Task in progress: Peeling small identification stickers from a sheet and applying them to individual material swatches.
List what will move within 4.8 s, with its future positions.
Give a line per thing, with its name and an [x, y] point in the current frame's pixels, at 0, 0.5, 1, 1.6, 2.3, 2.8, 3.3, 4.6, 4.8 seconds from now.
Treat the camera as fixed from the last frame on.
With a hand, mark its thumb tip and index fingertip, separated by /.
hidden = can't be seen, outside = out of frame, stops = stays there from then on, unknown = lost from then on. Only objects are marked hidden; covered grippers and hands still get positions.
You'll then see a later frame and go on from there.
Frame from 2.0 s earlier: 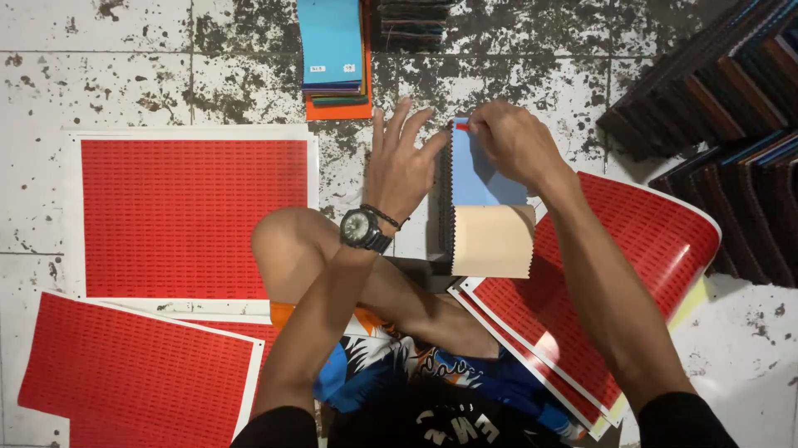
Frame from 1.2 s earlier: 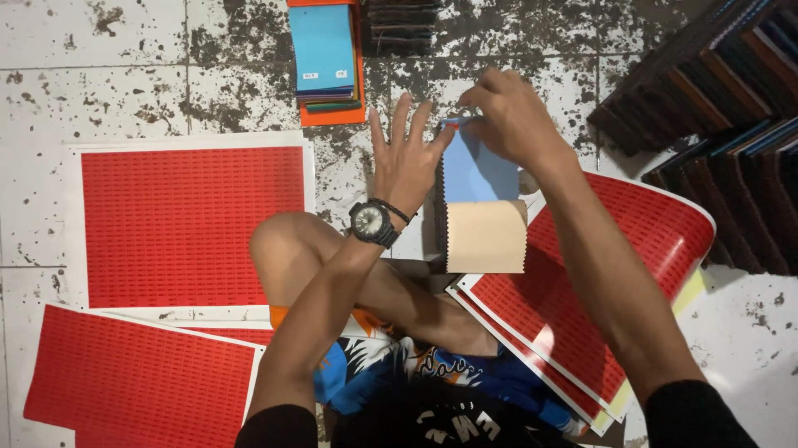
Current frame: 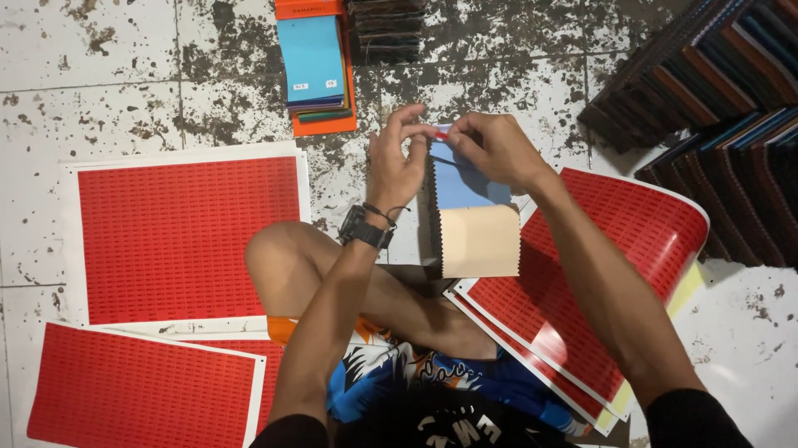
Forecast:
left hand: [418, 137]/[423, 105] [404, 139]/[437, 132] [421, 141]/[438, 138] [420, 144]/[437, 144] [408, 127]/[416, 95] [400, 135]/[424, 125] [409, 143]/[437, 139] [420, 128]/[421, 92] [402, 135]/[419, 120]
right hand: [455, 143]/[450, 142] [460, 141]/[454, 138] [459, 126]/[457, 112] [459, 124]/[464, 128] [458, 156]/[453, 154] [460, 141]/[455, 141] [450, 145]/[449, 146] [459, 153]/[454, 151] [456, 145]/[451, 147]

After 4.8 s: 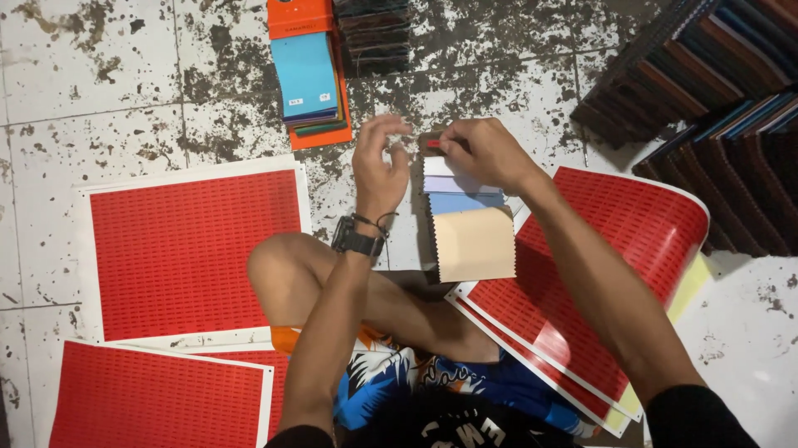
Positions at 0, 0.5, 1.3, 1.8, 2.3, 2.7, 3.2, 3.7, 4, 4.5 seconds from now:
left hand: [392, 143]/[408, 128] [408, 151]/[429, 150] [412, 140]/[406, 110] [443, 128]/[428, 103] [395, 134]/[397, 121] [402, 154]/[422, 149] [412, 151]/[429, 150] [417, 158]/[431, 154] [410, 163]/[425, 163] [399, 163]/[424, 148]
right hand: [446, 150]/[442, 152] [447, 153]/[444, 152] [448, 140]/[455, 148] [445, 158]/[439, 151] [443, 154]/[439, 150] [449, 150]/[446, 149] [448, 159]/[448, 161] [458, 137]/[463, 138] [469, 175]/[469, 168] [466, 181]/[447, 151]

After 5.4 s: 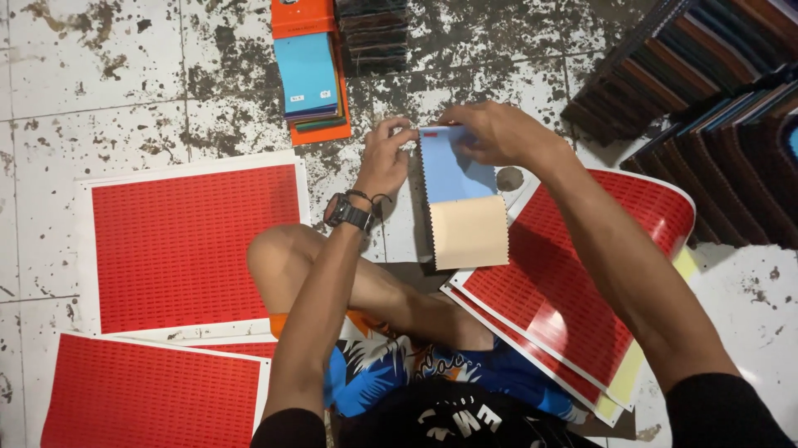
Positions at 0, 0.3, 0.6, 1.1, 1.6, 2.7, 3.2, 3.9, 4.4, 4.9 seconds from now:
stack of colored material swatches: [465, 199] [465, 198] [463, 194] [465, 191] [465, 197] [510, 192] stops
red sticker sheet with exposed yellow backing: [586, 275] [586, 275] [586, 275] [586, 275] [586, 275] [604, 284] [596, 280] [634, 281] [634, 281] [617, 283]
left hand: [397, 151]/[421, 139] [414, 149]/[427, 142] [427, 159]/[427, 142] [437, 196]/[413, 190] [446, 203]/[409, 173] [625, 307]/[655, 274] [613, 318]/[658, 295] [676, 318]/[671, 295] [681, 306]/[663, 294] [635, 316]/[664, 285]
right hand: [460, 148]/[445, 126] [479, 159]/[473, 160] [490, 250]/[490, 254] [504, 197]/[517, 169] [499, 203]/[524, 170] [650, 319]/[655, 312] [643, 305]/[657, 306] [677, 328]/[667, 313] [632, 299]/[645, 302] [639, 300]/[647, 303]

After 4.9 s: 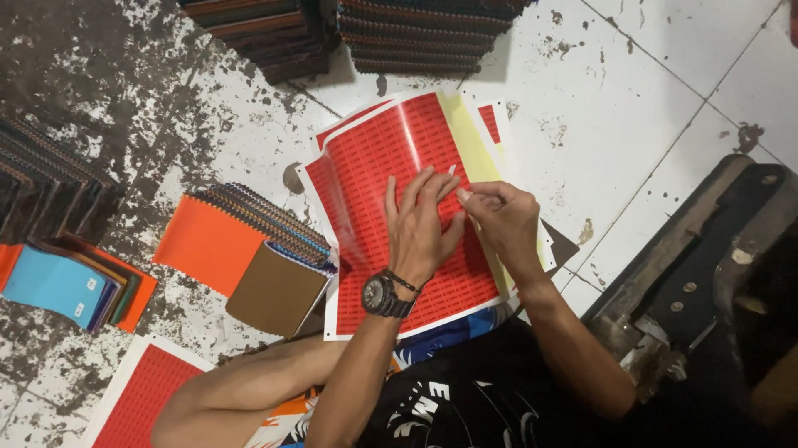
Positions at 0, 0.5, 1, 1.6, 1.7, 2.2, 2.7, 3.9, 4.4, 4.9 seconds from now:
left hand: [461, 216]/[450, 177] [469, 208]/[437, 168] [463, 197]/[427, 154] [463, 202]/[428, 139] [472, 197]/[417, 138] [457, 179]/[394, 137] [454, 186]/[434, 141] [454, 166]/[436, 128] [447, 176]/[418, 120] [435, 159]/[394, 126]
right hand: [453, 198]/[465, 190] [484, 191]/[484, 175] [457, 189]/[467, 179] [483, 182]/[486, 169] [476, 196]/[474, 178] [477, 197]/[470, 184] [455, 180]/[465, 172] [454, 175]/[461, 167] [454, 176]/[460, 172] [478, 168]/[478, 166]

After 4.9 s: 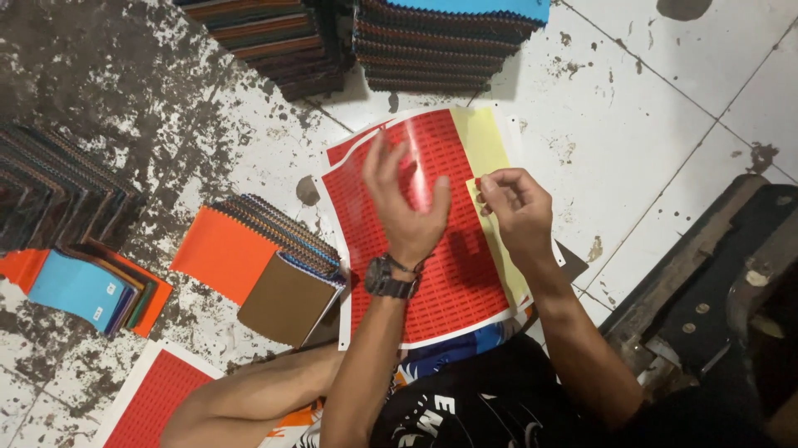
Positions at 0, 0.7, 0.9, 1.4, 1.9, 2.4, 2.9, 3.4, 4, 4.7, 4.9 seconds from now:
stack of colored material swatches: [274, 254] [274, 254] [274, 254] [274, 254] [274, 254] [274, 254] [274, 254] [281, 262] [269, 273] stops
small red sticker: [479, 184] [371, 235] [333, 253] [214, 309] [172, 314] [184, 269] hidden hidden hidden hidden hidden
left hand: [445, 174]/[405, 142] [427, 203]/[398, 163] [390, 207]/[397, 189] [173, 324]/[213, 304] [136, 349]/[142, 322] [176, 317]/[177, 297] [181, 303]/[190, 279] [180, 300]/[177, 274] [175, 288]/[149, 272] [163, 307]/[162, 285] [166, 302]/[179, 282]
right hand: [487, 184]/[486, 181] [418, 223]/[438, 202] [433, 193]/[445, 173] [246, 281]/[237, 274] [183, 314]/[187, 308] [191, 267]/[195, 266] [210, 266]/[211, 258] [206, 236]/[197, 237] [204, 275]/[192, 270] [198, 258]/[204, 253] [196, 257]/[201, 254]

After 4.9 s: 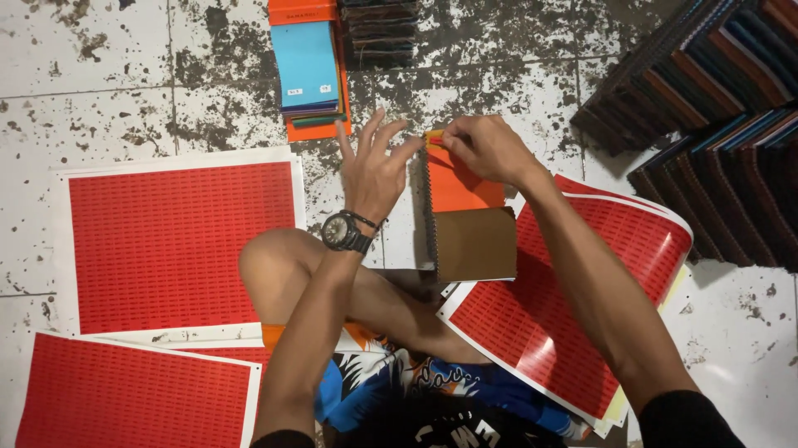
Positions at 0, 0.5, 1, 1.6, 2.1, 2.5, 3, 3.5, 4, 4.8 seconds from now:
small red sticker: hidden hidden hidden [402, 133] hidden hidden hidden [434, 149] [436, 145] [438, 139]
left hand: [396, 147]/[419, 145] [407, 150]/[429, 149] [394, 149]/[406, 109] [412, 144]/[412, 105] [393, 150]/[420, 149] [413, 149]/[430, 146] [389, 144]/[414, 121] [405, 140]/[410, 105] [396, 137]/[408, 122] [397, 140]/[421, 137]
right hand: [449, 144]/[446, 145] [454, 147]/[457, 142] [455, 142]/[462, 144] [449, 164]/[444, 160] [447, 153]/[447, 150] [453, 155]/[450, 150] [450, 142]/[455, 133] [445, 164]/[441, 160] [449, 151]/[447, 151] [449, 150]/[447, 153]

